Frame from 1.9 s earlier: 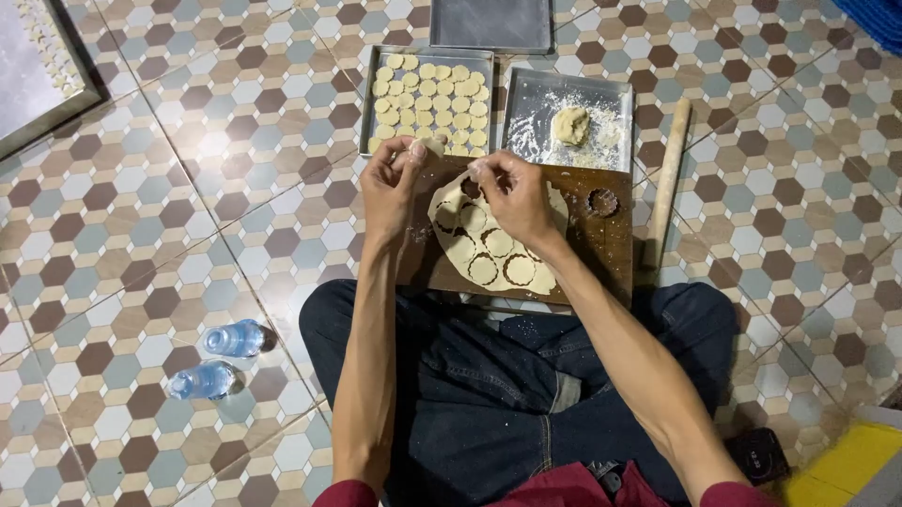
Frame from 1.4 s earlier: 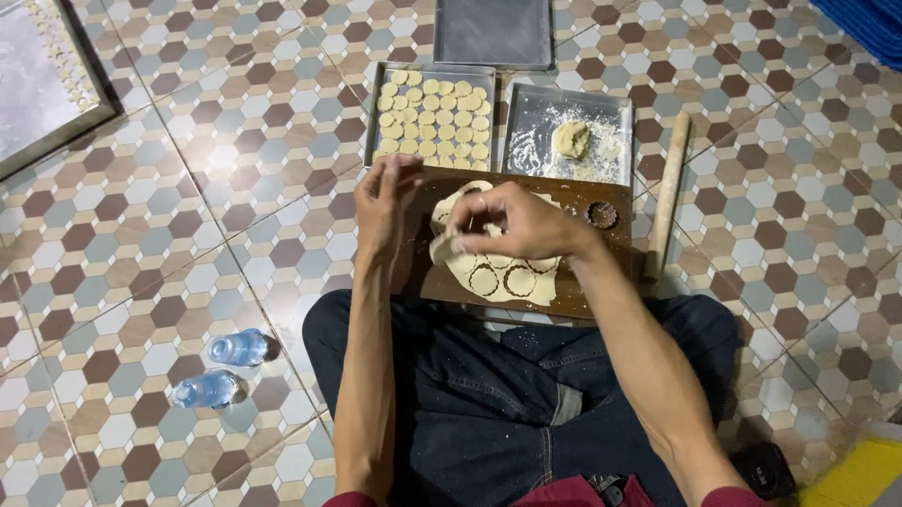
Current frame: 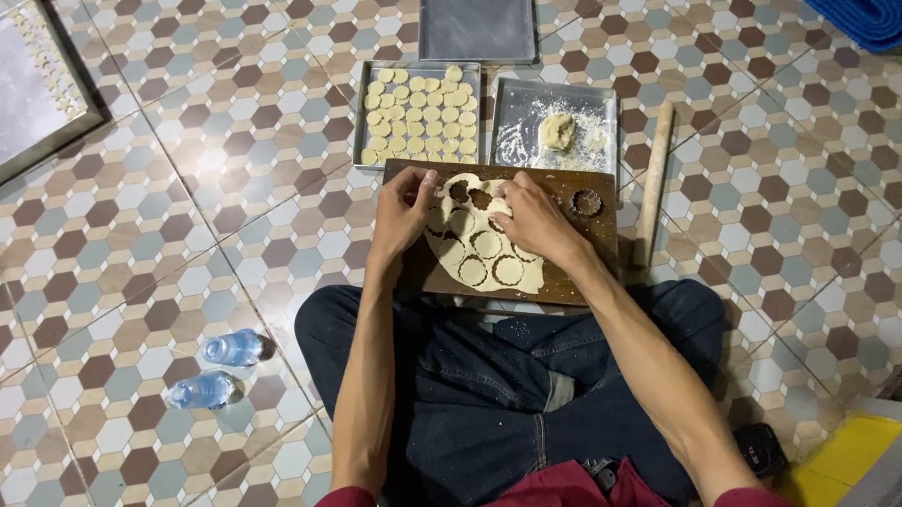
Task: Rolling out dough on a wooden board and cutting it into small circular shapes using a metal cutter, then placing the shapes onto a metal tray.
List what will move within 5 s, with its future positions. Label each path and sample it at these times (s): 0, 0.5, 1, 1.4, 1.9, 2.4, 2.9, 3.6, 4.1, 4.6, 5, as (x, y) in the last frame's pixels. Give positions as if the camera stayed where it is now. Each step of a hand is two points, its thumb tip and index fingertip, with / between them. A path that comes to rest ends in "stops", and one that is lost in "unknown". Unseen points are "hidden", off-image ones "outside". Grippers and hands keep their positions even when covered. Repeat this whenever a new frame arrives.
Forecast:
round dough cutout: (500, 190) (503, 192) (470, 184) (466, 89) stops
round dough cutout: (437, 218) (437, 218) (437, 218) (437, 218) (437, 218) (437, 218) (433, 222) (432, 221) (414, 203) (407, 88) (412, 99)
left hand: (433, 173)/(440, 187) (431, 173)/(439, 184) (432, 175)/(441, 187) (438, 182)/(439, 196) (435, 181)/(440, 194) (431, 177)/(433, 190) (392, 177)/(392, 190) (382, 175)/(386, 186) (355, 165)/(366, 180) (367, 166)/(368, 181) (370, 167)/(377, 178)
right hand: (499, 217)/(501, 197) (508, 212)/(503, 187) (466, 181)/(458, 177) (495, 107)/(512, 96) (504, 166)/(501, 155) (482, 233)/(482, 224) (448, 221)/(431, 216) (448, 221)/(435, 224) (425, 196)/(417, 192) (416, 94)/(447, 63) (484, 158)/(484, 153)

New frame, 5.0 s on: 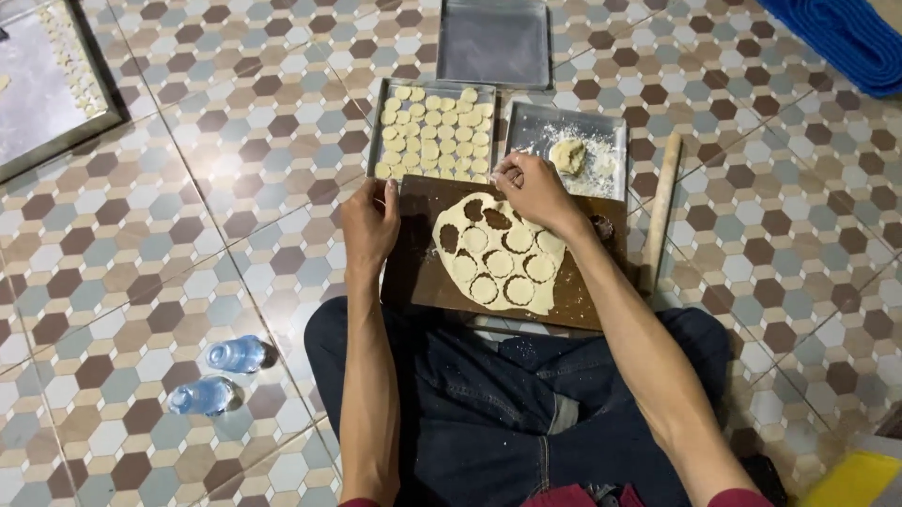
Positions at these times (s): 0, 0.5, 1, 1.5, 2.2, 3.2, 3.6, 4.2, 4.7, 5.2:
round dough cutout: (475, 239) (473, 240) (476, 241) (477, 240) (478, 239) (519, 210) (464, 67) (439, 114) stops
left hand: (388, 183)/(394, 194) (395, 189)/(400, 199) (448, 209)/(434, 204) (450, 220)/(449, 218) (455, 229)/(446, 216) (474, 227)/(470, 222) (453, 211)/(448, 211) (448, 195)/(449, 205) (432, 186)/(437, 196) (285, 212)/(295, 221)
right hand: (498, 179)/(498, 174) (482, 247)/(470, 237) (496, 231)/(484, 206) (486, 248)/(479, 239) (484, 247)/(487, 233) (529, 197)/(516, 197) (495, 102)/(505, 99) (459, 237)/(464, 221) stops

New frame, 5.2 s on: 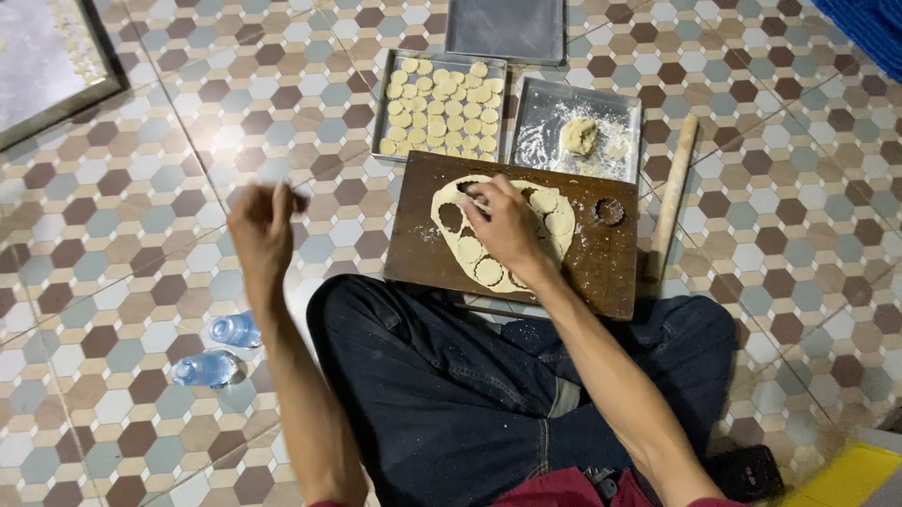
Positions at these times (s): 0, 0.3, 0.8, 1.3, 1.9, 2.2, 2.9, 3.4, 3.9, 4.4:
left hand: (282, 182)/(293, 192) (259, 318)/(252, 338) (285, 265)/(273, 259) (402, 157)/(396, 158) (354, 142)/(375, 154) (364, 145)/(380, 161) (393, 162)/(395, 170) stops
right hand: (462, 206)/(468, 194) (535, 206)/(532, 201) (496, 254)/(503, 234) (505, 233)/(500, 219) (465, 143)/(467, 140) (496, 183)/(495, 182) (458, 256)/(462, 243) (474, 237)/(465, 249) (470, 167)/(481, 155) (521, 221)/(522, 205)

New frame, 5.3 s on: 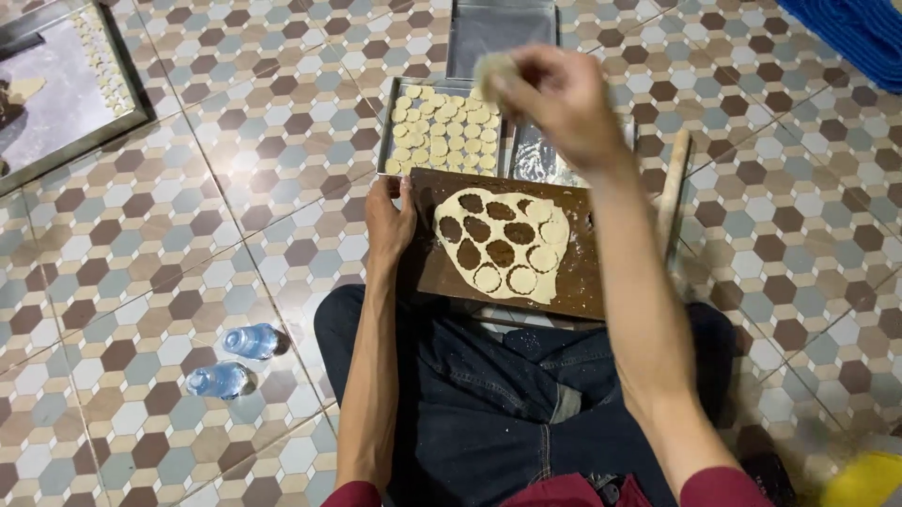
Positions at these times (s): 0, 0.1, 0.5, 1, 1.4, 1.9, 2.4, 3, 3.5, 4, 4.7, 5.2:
round dough cutout: (493, 76) (464, 58) (450, 93) stops
round dough cutout: (543, 258) (543, 258) (543, 258) (542, 260) (543, 260) (525, 214) hidden hidden hidden hidden hidden hidden
round dough cutout: (538, 211) (538, 211) (538, 211) (538, 211) (538, 211) (538, 211) (538, 211) (538, 211) (541, 212) (545, 174) (472, 265) (505, 73)
right hand: (499, 80)/(493, 84) (478, 112)/(506, 106) (524, 182)/(527, 175) (548, 265)/(539, 248) (547, 270)/(546, 243) (523, 213)/(517, 209) (535, 153)/(540, 146) (558, 243)/(559, 224) (549, 218)/(552, 220) (563, 173)/(556, 170) (475, 275)/(448, 254) (496, 115)/(540, 71)

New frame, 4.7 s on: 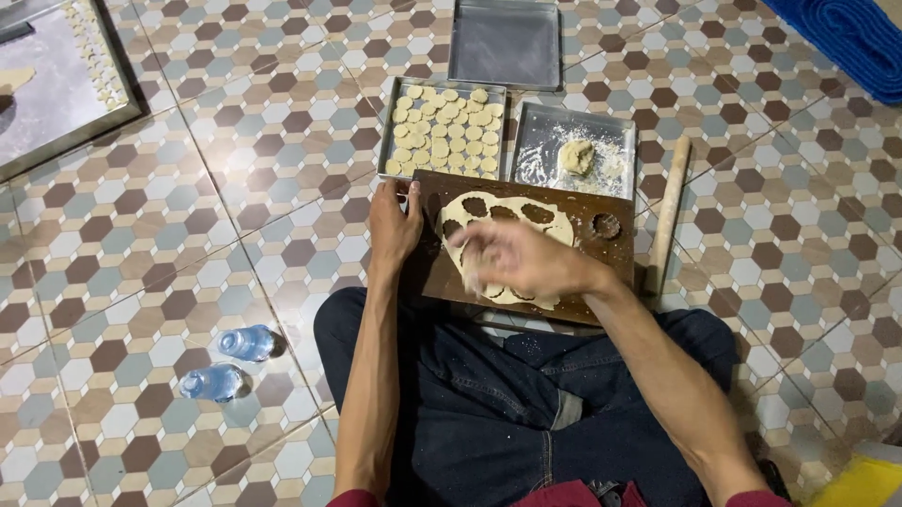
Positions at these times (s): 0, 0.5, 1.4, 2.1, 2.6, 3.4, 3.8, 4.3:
round dough cutout: (475, 265) (508, 71) (517, 109) (518, 99) (494, 109) (472, 95) (478, 100) (478, 100)
left hand: (416, 184)/(411, 191) (415, 182)/(408, 189) (423, 168)/(404, 164) (428, 162)/(409, 171) (428, 160)/(409, 168) (428, 154)/(409, 163) (422, 157)/(404, 168) (429, 183)/(410, 191)
right hand: (478, 275)/(451, 254) (498, 113)/(543, 70) (517, 106)/(521, 116) (517, 96)/(516, 103) (490, 112)/(501, 114) (466, 87)/(479, 61) (529, 76)/(534, 87) (566, 252)/(568, 235)

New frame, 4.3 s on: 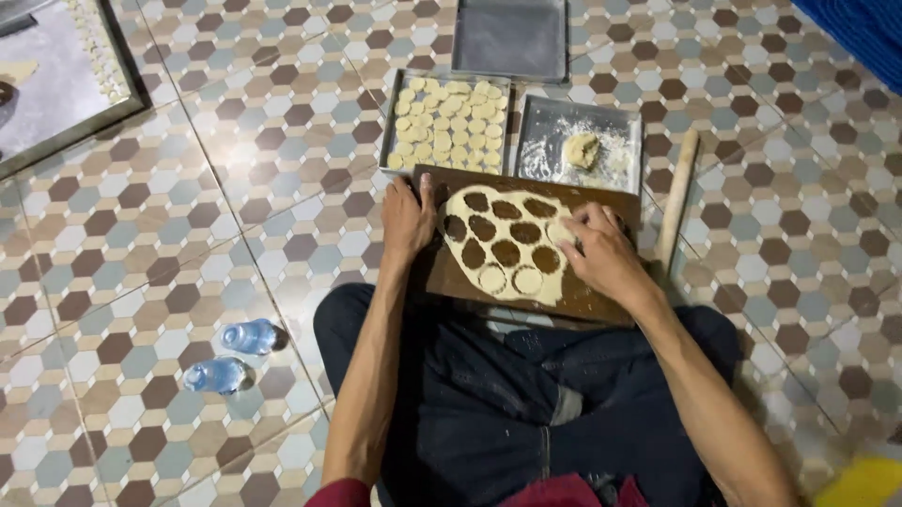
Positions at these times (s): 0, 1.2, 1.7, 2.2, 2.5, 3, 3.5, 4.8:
round dough cutout: (527, 280) (528, 282) (528, 213) (485, 127) hidden hidden hidden hidden
round dough cutout: (492, 279) (492, 279) (492, 279) (492, 279) (492, 279) (495, 278) (498, 276) (416, 94)
right hand: (562, 244)/(565, 227) (536, 287)/(537, 277) (544, 207)/(532, 193) (469, 135)/(485, 128) (552, 194)/(549, 184) (498, 289)/(497, 270) (499, 282)/(502, 277) (405, 97)/(449, 80)

